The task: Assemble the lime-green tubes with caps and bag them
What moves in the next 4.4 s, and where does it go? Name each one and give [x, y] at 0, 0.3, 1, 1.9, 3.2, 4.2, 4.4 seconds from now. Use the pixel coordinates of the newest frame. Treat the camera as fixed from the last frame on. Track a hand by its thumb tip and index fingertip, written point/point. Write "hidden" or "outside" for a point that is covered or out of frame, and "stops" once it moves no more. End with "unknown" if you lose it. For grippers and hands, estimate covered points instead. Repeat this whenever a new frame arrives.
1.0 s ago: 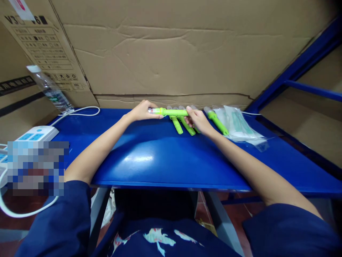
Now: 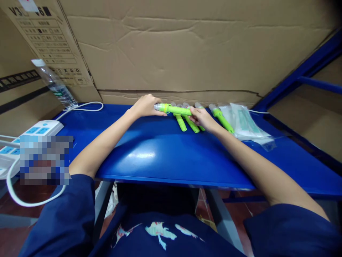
lime-green tube with clear cap: [174, 109] [171, 107] [172, 109] [166, 122] [171, 116] stops
clear bag with white-green insert: [246, 121] [246, 121] [246, 121] [246, 121] [246, 121] [234, 114] [232, 113]
left hand: [167, 115]/[159, 109] [165, 113]/[157, 107] [166, 111]/[160, 103] [159, 118]/[165, 111] [158, 118]/[168, 114] [149, 114]/[153, 113] [150, 114]/[153, 113]
right hand: [190, 105]/[190, 118] [181, 113]/[186, 108] [189, 109]/[189, 117] [166, 138]/[163, 130] [187, 111]/[185, 107] unknown

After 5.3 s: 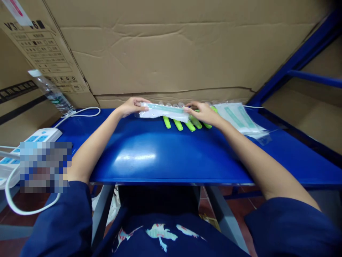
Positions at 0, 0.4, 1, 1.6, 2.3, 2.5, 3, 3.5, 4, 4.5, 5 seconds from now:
lime-green tube with clear cap: [166, 120] [166, 120] [166, 120] [164, 118] [161, 124] [156, 119] [173, 113] [160, 120] [155, 125] [151, 125] [140, 124]
clear bag with white-green insert: [163, 111] [158, 111] [155, 121] [130, 118] [122, 117] [122, 118] [128, 120] [136, 121] [137, 123] [138, 123] [140, 124]
left hand: [149, 110]/[150, 103] [140, 107]/[138, 105] [150, 130]/[150, 105] [144, 126]/[142, 114] [137, 119]/[133, 115] [137, 120]/[133, 116] [146, 125]/[143, 117] [152, 126]/[149, 118] [154, 128]/[151, 122] [152, 130]/[153, 120] [155, 130]/[156, 123]
right hand: [183, 109]/[183, 107] [178, 112]/[180, 113] [168, 119]/[171, 121] [166, 122]/[166, 129] [161, 116]/[155, 116] [165, 115]/[161, 108] [181, 113]/[185, 107] [170, 121]/[170, 113] [168, 129]/[168, 123] [169, 127]/[169, 125] [160, 133]/[156, 133]

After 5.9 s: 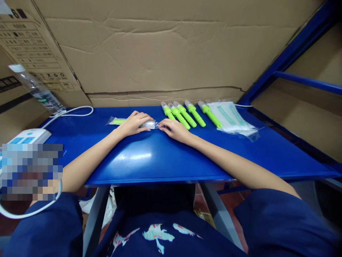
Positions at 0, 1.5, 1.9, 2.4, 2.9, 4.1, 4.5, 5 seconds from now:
lime-green tube with clear cap: [134, 124] [138, 124] [138, 122] [139, 126] [145, 123] [125, 121] [125, 121] [125, 131]
clear bag with white-green insert: [134, 124] [137, 124] [137, 122] [135, 126] [144, 123] [125, 123] [125, 123] [124, 134]
clear bag with white-green insert: [230, 116] [230, 116] [230, 116] [230, 116] [230, 116] [227, 117] [222, 104] [176, 114]
left hand: [151, 130]/[153, 122] [157, 128]/[156, 128] [155, 122]/[154, 125] [158, 122]/[156, 126] [155, 131]/[155, 122] [128, 112]/[125, 111] [129, 111]/[125, 111] [143, 104]/[144, 112]
right hand: [160, 128]/[158, 129] [157, 124]/[157, 126] [153, 133]/[151, 123] [154, 132]/[155, 130] [161, 130]/[154, 124] [219, 113]/[228, 113] [223, 98]/[220, 95] [174, 110]/[178, 115]

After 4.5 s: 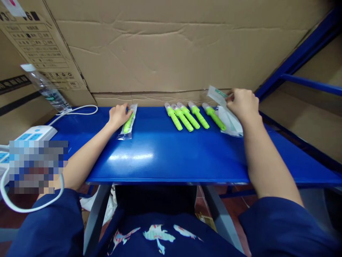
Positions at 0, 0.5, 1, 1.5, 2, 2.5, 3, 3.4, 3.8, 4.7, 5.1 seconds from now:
lime-green tube with clear cap: [129, 121] [128, 130] stops
lime-green tube with clear cap: [174, 116] [174, 116] [174, 116] [174, 116] [173, 116] [163, 124] [160, 129] [161, 126] [172, 113] [158, 126] [157, 126]
clear bag with white-green insert: [128, 122] [127, 133] stops
clear bag with white-green insert: [227, 106] [181, 115] [156, 112] [148, 120] [133, 119] [130, 119] [130, 119] [127, 118] [127, 117] [134, 122] [133, 122]
left hand: [133, 111]/[129, 110] [148, 104]/[148, 112] [136, 100]/[135, 104] [143, 110]/[137, 91] [149, 127]/[149, 114] [147, 125]/[146, 113] [146, 124]/[145, 113] [143, 122]/[144, 113] [144, 122]/[144, 112] [152, 129]/[153, 121] [152, 129]/[154, 121]
right hand: [228, 100]/[225, 97] [178, 110]/[181, 116] [171, 128]/[175, 127] [166, 126]/[167, 126] [173, 121]/[170, 120] [173, 123]/[165, 116] [168, 131]/[166, 124] [171, 130]/[167, 123] [180, 118]/[177, 110] [173, 128]/[171, 127] [170, 128]/[171, 127]

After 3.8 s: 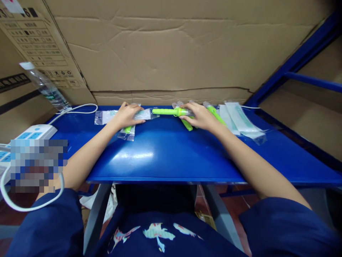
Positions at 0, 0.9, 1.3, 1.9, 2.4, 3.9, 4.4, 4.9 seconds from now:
lime-green tube with clear cap: [173, 112] [158, 125] [157, 125] [145, 122] [139, 122] [140, 124] stops
clear bag with white-green insert: [127, 116] [133, 121] [133, 121] [135, 119] [138, 122] stops
left hand: [144, 121]/[144, 111] [152, 128]/[153, 120] [152, 128]/[154, 120] [153, 128]/[155, 120] [157, 131]/[159, 118] [158, 127]/[161, 122] [161, 130]/[163, 127] [160, 129]/[161, 126]
right hand: [180, 117]/[178, 109] [174, 127]/[172, 126] [170, 127]/[171, 126] [163, 131]/[165, 126] [168, 125]/[166, 121] [160, 131]/[160, 126] [158, 134]/[163, 127] [160, 135]/[163, 125]

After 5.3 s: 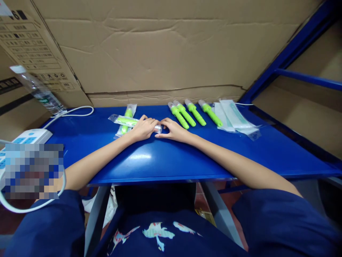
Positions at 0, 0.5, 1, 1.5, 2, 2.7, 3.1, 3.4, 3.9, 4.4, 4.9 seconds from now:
lime-green tube with clear cap: [138, 124] [141, 125] [152, 130] [148, 123] [137, 118] stops
clear bag with white-green insert: [136, 124] [140, 125] [153, 131] [148, 124] [137, 120] stops
clear bag with white-green insert: [236, 117] [236, 117] [236, 117] [234, 116] [228, 112] [163, 119] [167, 124] [168, 121] [160, 103] [162, 109] [151, 111]
left hand: [157, 128]/[158, 126] [155, 123]/[157, 119] [156, 136]/[160, 127] [151, 125]/[156, 122] [140, 118]/[142, 116] [138, 117]/[140, 114] [141, 115]/[143, 108] [145, 108]/[138, 93] [132, 104]/[128, 98] [154, 118]/[148, 114] [157, 120]/[155, 119]
right hand: [155, 137]/[157, 128] [164, 130]/[160, 123] [174, 116]/[170, 108] [217, 104]/[228, 99] [222, 111]/[228, 104] [171, 119]/[161, 119] [169, 120]/[164, 123] [170, 120]/[167, 121] [185, 98]/[174, 103] [162, 120]/[164, 116] [163, 120]/[162, 116]

